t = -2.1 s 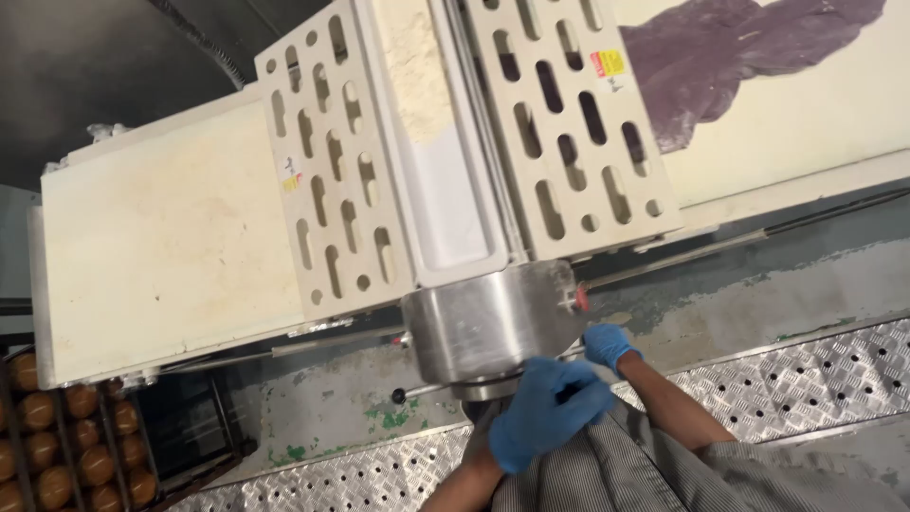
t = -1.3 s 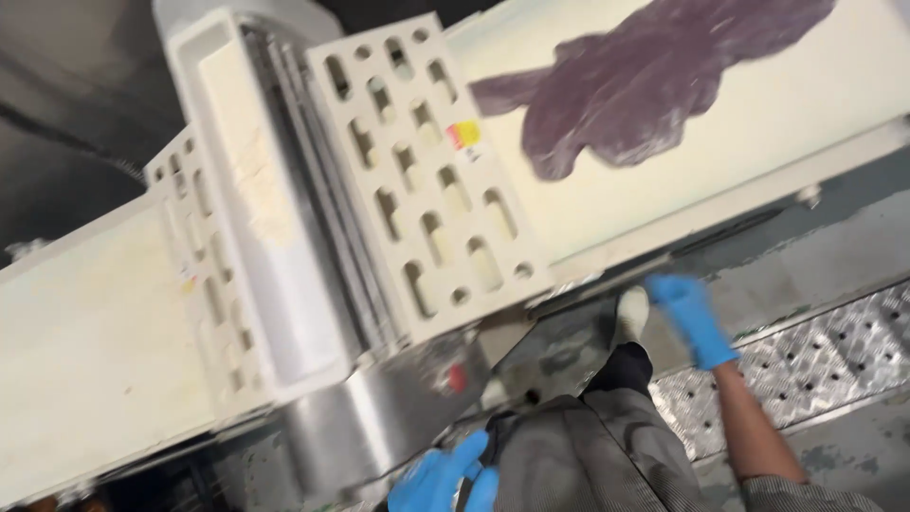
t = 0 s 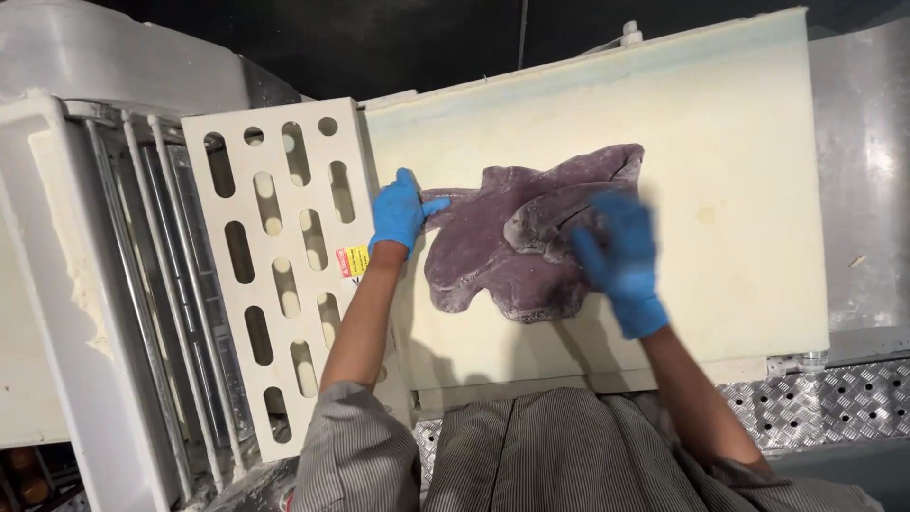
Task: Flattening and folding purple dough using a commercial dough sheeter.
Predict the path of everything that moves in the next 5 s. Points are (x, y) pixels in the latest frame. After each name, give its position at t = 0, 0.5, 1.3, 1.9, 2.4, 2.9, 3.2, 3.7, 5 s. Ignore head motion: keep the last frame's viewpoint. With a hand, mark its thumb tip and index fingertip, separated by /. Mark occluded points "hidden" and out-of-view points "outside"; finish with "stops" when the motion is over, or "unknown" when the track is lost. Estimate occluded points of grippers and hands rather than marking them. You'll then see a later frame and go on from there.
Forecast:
purple dough: (529, 239) (550, 240) (550, 229) (547, 234) (572, 233) (561, 229) (571, 217) (556, 233) (558, 228)
left hand: (448, 201)/(407, 187) (549, 229)/(525, 227) (493, 219)/(440, 195) (485, 266)/(482, 256) (562, 216)/(538, 170) (549, 177)/(533, 150) (528, 181)/(514, 158) (540, 182)/(514, 152) (518, 259)/(521, 238)
right hand: (572, 236)/(590, 201) (572, 217)/(576, 185) (614, 162)/(639, 127) (591, 176)/(607, 135) (587, 176)/(614, 132) (538, 211)/(549, 162) (515, 228)/(525, 173) (549, 201)/(558, 147) (587, 249)/(587, 221)

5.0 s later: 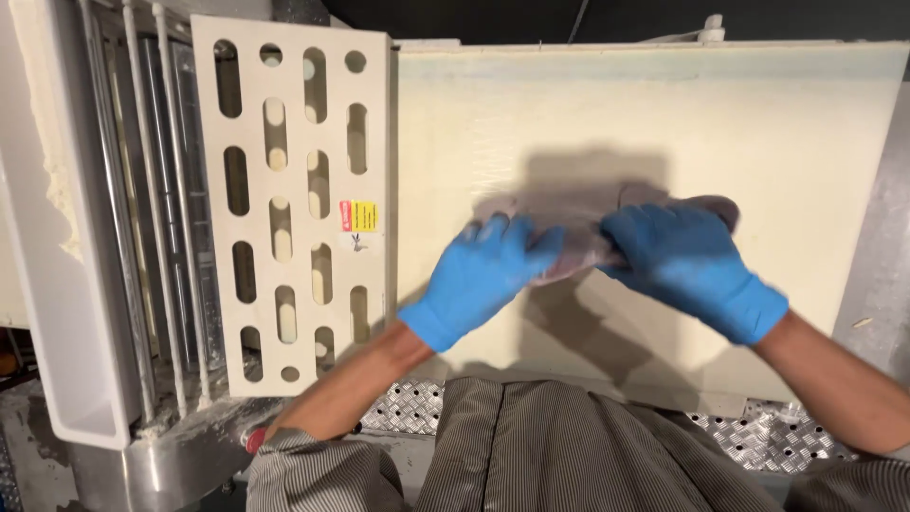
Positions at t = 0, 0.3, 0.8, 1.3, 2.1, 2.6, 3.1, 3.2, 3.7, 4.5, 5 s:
purple dough: (586, 239) (551, 208) (553, 224) (554, 219) (568, 217) (594, 186) (578, 147) stops
black-handled thickness adjustment lever: hidden hidden hidden hidden hidden outside outside outside (101, 426) (78, 445) (101, 426)
metal direction control bar with ball knobs: hidden hidden hidden hidden hidden hidden (267, 482) (267, 482) (318, 435) (299, 438) (299, 443)
left hand: (530, 255)/(539, 233) (517, 308)/(523, 280) (556, 205)/(526, 154) (554, 234)/(518, 184) (542, 275)/(523, 232) (432, 300)/(426, 301) (151, 475)/(125, 485) (57, 468)/(21, 498) (115, 408)/(111, 405) (103, 418)/(103, 404) (121, 400)/(123, 390)
right hand: (606, 262)/(614, 233) (569, 307)/(564, 279) (526, 216)/(516, 176) (513, 205)/(503, 168) (477, 190)/(470, 145) (475, 212)/(477, 171) (577, 273)/(590, 249) (530, 331)/(545, 308) (359, 411)/(370, 387) (357, 413)/(372, 404) (352, 423)/(371, 412)

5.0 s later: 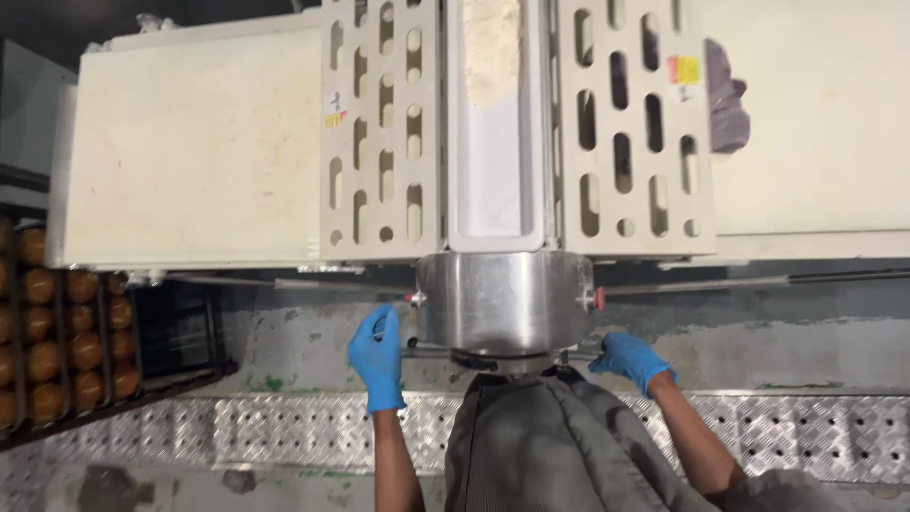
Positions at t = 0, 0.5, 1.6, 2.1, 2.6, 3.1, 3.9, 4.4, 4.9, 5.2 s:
black-handled thickness adjustment lever: (380, 331) (379, 350) (448, 405) (444, 406) (442, 405) (443, 401) (450, 403) (451, 402) (553, 396) (547, 393)
metal direction control bar with ball knobs: (583, 354) (579, 353) (584, 353) (581, 354) (577, 353) (584, 355) (591, 357) (594, 357) (437, 351) (436, 349)
left hand: (390, 311)/(384, 306) (365, 319)/(370, 327) (476, 369)/(483, 388) (472, 368)/(477, 392) (464, 363)/(469, 388) (467, 358)/(470, 386) (475, 361)/(481, 384) (476, 359)/(484, 380) (592, 399)/(587, 407) (585, 393)/(583, 409)
right hand: (593, 365)/(608, 355) (590, 365)/(605, 353) (593, 349)/(593, 344) (589, 343)/(593, 345) (588, 347)/(596, 346) (597, 359)/(611, 352) (593, 364)/(612, 358) (601, 363)/(604, 345) (592, 349)/(597, 347) (591, 348)/(600, 348)

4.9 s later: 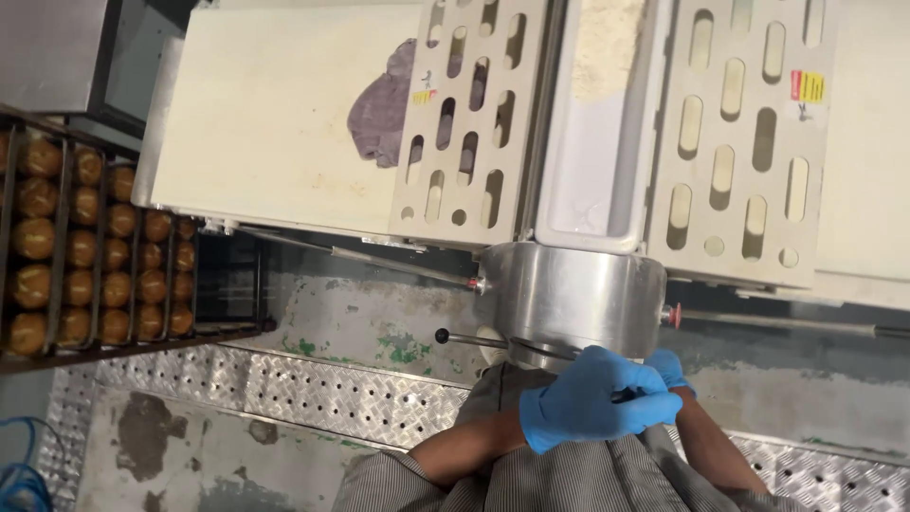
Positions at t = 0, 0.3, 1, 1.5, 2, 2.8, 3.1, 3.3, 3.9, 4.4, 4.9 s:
purple dough: (395, 111) (395, 111) (395, 111) (395, 111) (395, 111) outside outside outside outside outside outside
black-handled thickness adjustment lever: (626, 397) (622, 393) (629, 386) (631, 384) (654, 417) hidden hidden hidden hidden hidden hidden
metal direction control bar with ball knobs: (476, 341) (475, 339) (614, 360) (611, 357) (601, 354) (679, 373) stops
left hand: (668, 408)/(658, 416) (661, 400)/(654, 417) (653, 389)/(649, 402) (628, 380)/(635, 395) (621, 351)/(618, 358) outside outside outside outside outside (902, 153)/(900, 151)
right hand: (636, 366)/(642, 365) (635, 365)/(644, 367) (628, 362)/(629, 363) (624, 363)/(624, 362) (609, 366)/(626, 358) outside outside outside outside outside outside

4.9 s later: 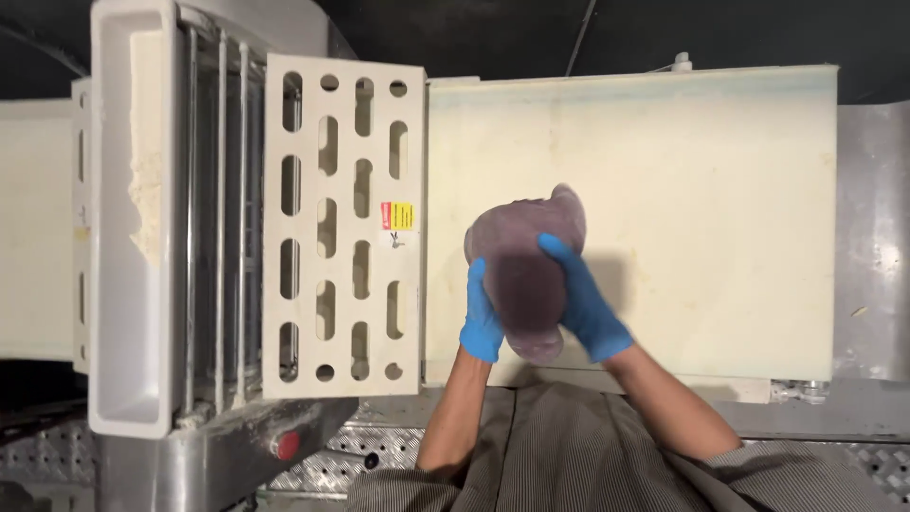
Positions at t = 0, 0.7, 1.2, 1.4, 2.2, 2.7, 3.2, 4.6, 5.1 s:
purple dough: (526, 267) (556, 247) (540, 240) (545, 242) (533, 291) (517, 286) (558, 257) (537, 276) (530, 228)
left hand: (484, 255)/(507, 240) (483, 242)/(448, 199) (519, 264)/(525, 230) (555, 290)/(555, 265) (509, 280)/(508, 230) (484, 284)/(501, 265) (519, 230)/(517, 223) (525, 298)/(510, 248) (500, 267)/(487, 249)
right hand: (547, 242)/(530, 232) (600, 226)/(590, 200) (632, 209)/(634, 189) (621, 231)/(632, 177) (571, 227)/(544, 228) (550, 238)/(536, 221) (621, 217)/(589, 210) (634, 241)/(634, 210) (573, 243)/(575, 227)

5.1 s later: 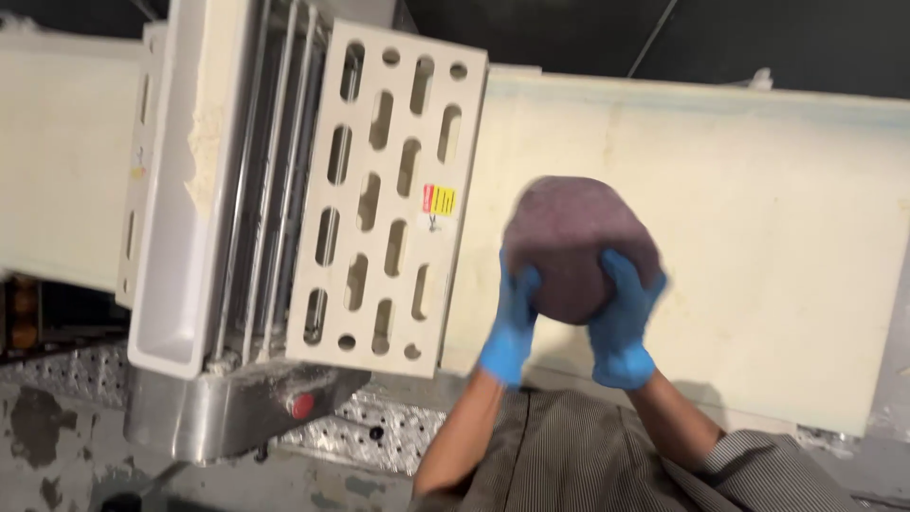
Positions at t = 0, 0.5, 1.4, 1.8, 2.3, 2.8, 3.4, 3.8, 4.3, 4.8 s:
purple dough: (576, 245) (589, 262) (586, 269) (579, 279) (574, 264) (571, 273) (577, 279) (570, 255) (578, 263) (566, 253)
left hand: (532, 275)/(521, 254) (540, 261)/(549, 204) (574, 226)/(566, 191) (584, 213)/(574, 232) (612, 272)/(627, 232) (620, 281)/(637, 237) (613, 248)/(619, 202) (653, 248)/(666, 197) (645, 292)/(657, 243) (613, 277)/(618, 227)
right hand: (615, 265)/(619, 248) (687, 234)/(668, 180) (615, 237)/(598, 223) (587, 230)/(591, 235) (582, 249)/(580, 227) (628, 273)/(631, 259) (608, 253)/(589, 224) (600, 207)/(562, 203) (584, 268)/(545, 251) (557, 230)/(523, 230)

